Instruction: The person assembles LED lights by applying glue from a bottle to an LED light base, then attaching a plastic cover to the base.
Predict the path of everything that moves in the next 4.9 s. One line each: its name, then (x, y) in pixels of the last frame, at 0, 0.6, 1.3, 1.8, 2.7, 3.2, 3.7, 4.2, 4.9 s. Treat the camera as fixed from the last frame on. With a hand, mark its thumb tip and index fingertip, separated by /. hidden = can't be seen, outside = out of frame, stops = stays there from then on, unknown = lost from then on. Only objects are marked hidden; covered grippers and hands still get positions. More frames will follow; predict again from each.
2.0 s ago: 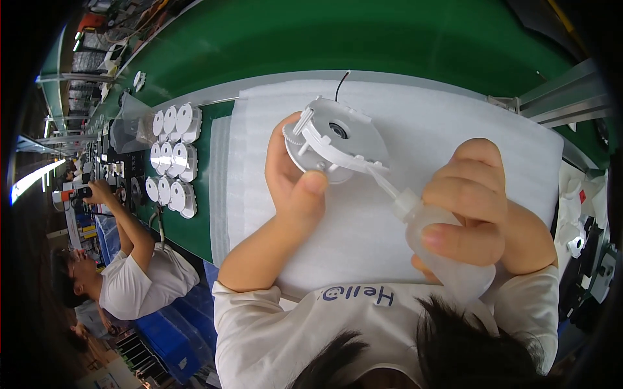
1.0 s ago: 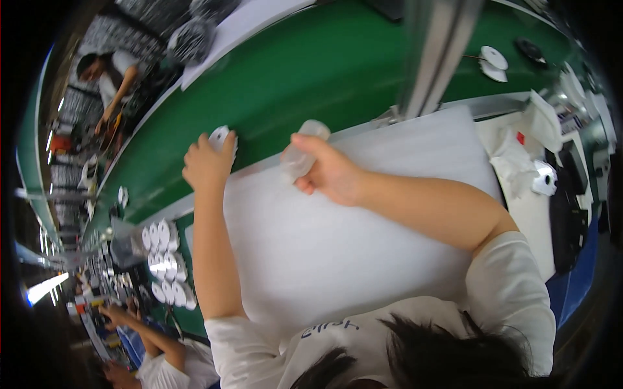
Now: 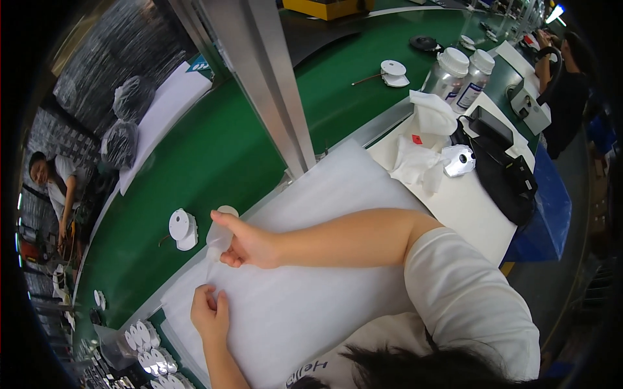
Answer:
translucent glue bottle: (221, 231) (219, 230) (230, 228) (238, 220) stops
white LED light base with wire: (178, 382) (178, 382) (178, 382) (178, 382) (178, 382) (178, 382) (178, 382) (178, 382) outside
left hand: (222, 295)/(213, 291) (219, 295)/(212, 293) (229, 292)/(220, 288) (234, 287)/(223, 283) (236, 285)/(226, 282) (235, 285)/(226, 283) (234, 281)/(226, 279) (195, 334)/(182, 334) (185, 381)/outside
right hand: (214, 214)/(218, 246) (213, 216)/(209, 244) (230, 201)/(228, 231) (235, 192)/(236, 228) (235, 192)/(235, 226) (232, 193)/(232, 228) (233, 187)/(234, 223) stops

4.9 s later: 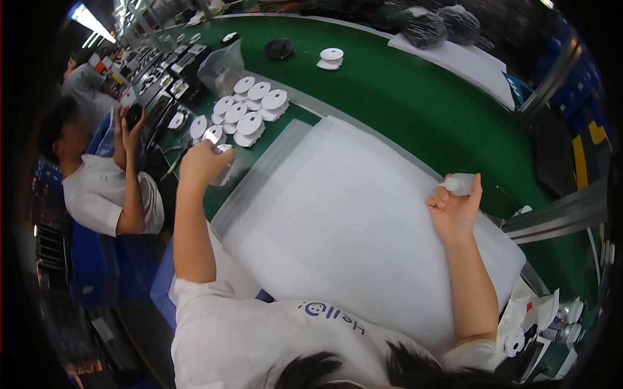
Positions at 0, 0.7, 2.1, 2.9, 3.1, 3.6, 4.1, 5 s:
translucent glue bottle: (459, 184) (480, 247) (451, 264) (448, 266) (446, 264) (458, 191) (458, 188) (476, 248)
white LED light base with wire: (221, 162) (403, 175) (407, 179) (409, 177) (404, 174) (423, 132) (447, 147) (447, 147)
white LED light base with wire: (330, 58) (330, 58) (330, 58) (330, 58) (330, 58) (330, 58) (409, 104) (367, 182)
left hand: (232, 154)/(211, 152) (393, 199)/(401, 187) (396, 212)/(405, 176) (392, 191)/(391, 159) (382, 171)/(387, 159) (428, 140)/(414, 114) (433, 99)/(411, 89) (384, 195)/(386, 165)
right hand: (479, 175)/(452, 180) (446, 254)/(482, 216) (421, 265)/(449, 242) (420, 271)/(448, 249) (419, 266)/(448, 247) (472, 182)/(440, 184) (474, 178)/(446, 180) (446, 256)/(471, 225)

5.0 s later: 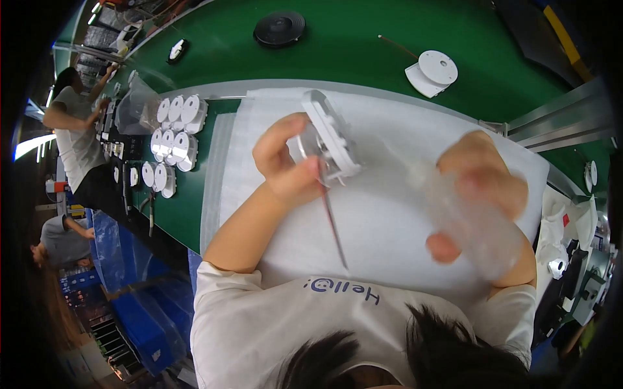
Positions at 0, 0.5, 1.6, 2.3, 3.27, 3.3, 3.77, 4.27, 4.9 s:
translucent glue bottle: (469, 220) (445, 251) (430, 259) (427, 241) (421, 108) (426, 106) (438, 105) (435, 106) (478, 116)
white LED light base with wire: (325, 139) (356, 158) (329, 139) (318, 133) (298, 29) (301, 29) (277, 55) stops
white LED light base with wire: (164, 179) (164, 179) (164, 179) (164, 179) (164, 179) (164, 179) (163, 171) (168, 175) (317, 109)
left hand: (335, 161)/(306, 137) (355, 185)/(356, 198) (352, 187)/(302, 116) (308, 170)/(307, 112) (315, 31)/(283, 29) (322, 40)/(288, 37) (177, 160)/(158, 160) (176, 168)/(160, 179) (345, 149)/(295, 93)
right hand: (426, 239)/(453, 188) (403, 275)/(439, 228) (397, 271)/(420, 246) (394, 245)/(414, 222) (422, 104)/(400, 102) (425, 102)/(403, 100) (447, 92)/(420, 91) (444, 94)/(417, 93) (495, 108)/(463, 83)

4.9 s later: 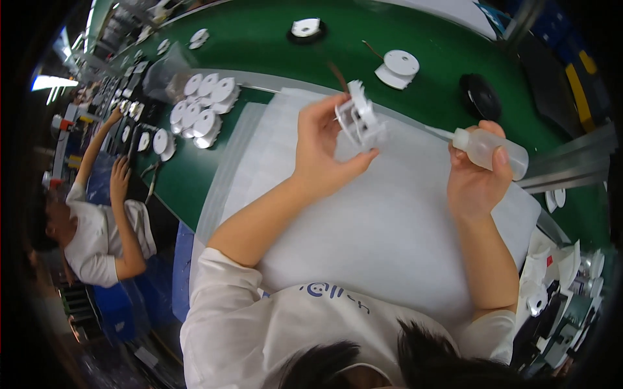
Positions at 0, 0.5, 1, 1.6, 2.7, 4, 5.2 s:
translucent glue bottle: (490, 153) (471, 248) (463, 256) (456, 264) (454, 255) (436, 125) (434, 125)
white LED light base with wire: (358, 117) (389, 171) (388, 170) (381, 160) (372, 148) (446, 87) (446, 87)
left hand: (370, 159)/(342, 97) (384, 200)/(391, 199) (380, 199)/(383, 198) (380, 187)/(369, 140) (361, 168)/(368, 131) (350, 160)/(338, 159) (341, 165)/(337, 159)
right hand: (506, 148)/(482, 123) (442, 298)/(482, 235) (424, 272)/(461, 229) (417, 279)/(453, 247) (420, 266)/(452, 234) (450, 109)/(416, 128) (449, 108)/(416, 131)

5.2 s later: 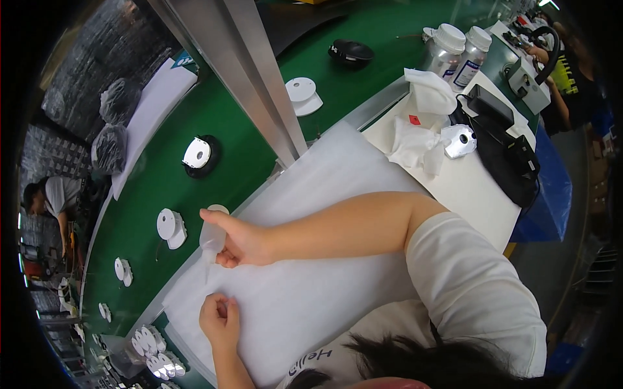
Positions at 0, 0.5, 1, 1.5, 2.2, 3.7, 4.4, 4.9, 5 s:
translucent glue bottle: (213, 231) (207, 241) (223, 230) (227, 226) (219, 237) (226, 251) (258, 338) (256, 333) (258, 331)
white LED light base with wire: (123, 270) (123, 270) (123, 270) (123, 270) (123, 270) (175, 280) (200, 321) stops
left hand: (232, 302)/(226, 303) (225, 300)/(222, 305) (237, 291)/(233, 294) (242, 291)/(236, 294) (140, 254)/(139, 260) (195, 286)/(177, 269) (234, 314)/(231, 330) stops
right hand: (202, 211)/(213, 250) (196, 220)/(205, 253) (217, 199)/(222, 232) (218, 194)/(221, 234) (211, 203)/(213, 240) (213, 232)/(224, 258) (290, 364)/(231, 338) (273, 354)/(234, 330) (273, 351)/(235, 329)

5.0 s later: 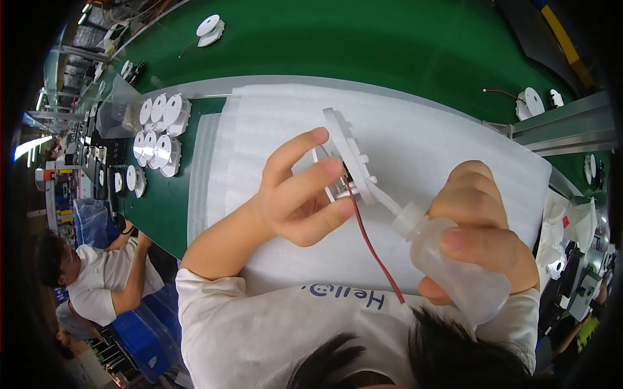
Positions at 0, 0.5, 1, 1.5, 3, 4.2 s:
translucent glue bottle: (455, 265) (433, 251) (435, 260) (435, 260) (457, 130) (481, 259)
white LED light base with wire: (342, 159) (331, 146) (337, 155) (324, 153) (392, 45) (392, 45)
white LED light base with wire: (209, 29) (209, 29) (209, 29) (209, 29) (209, 29) (370, 149)
left hand: (341, 185)/(352, 207) (344, 182)/(315, 128) (349, 203)/(317, 126) (310, 182)/(309, 125) outside (354, 178)/(357, 180)
right hand: (412, 289)/(442, 241) (392, 262)/(417, 232) (396, 273)/(421, 243) (398, 261)/(422, 239) (452, 137)/(435, 113) (432, 300)/(486, 234)

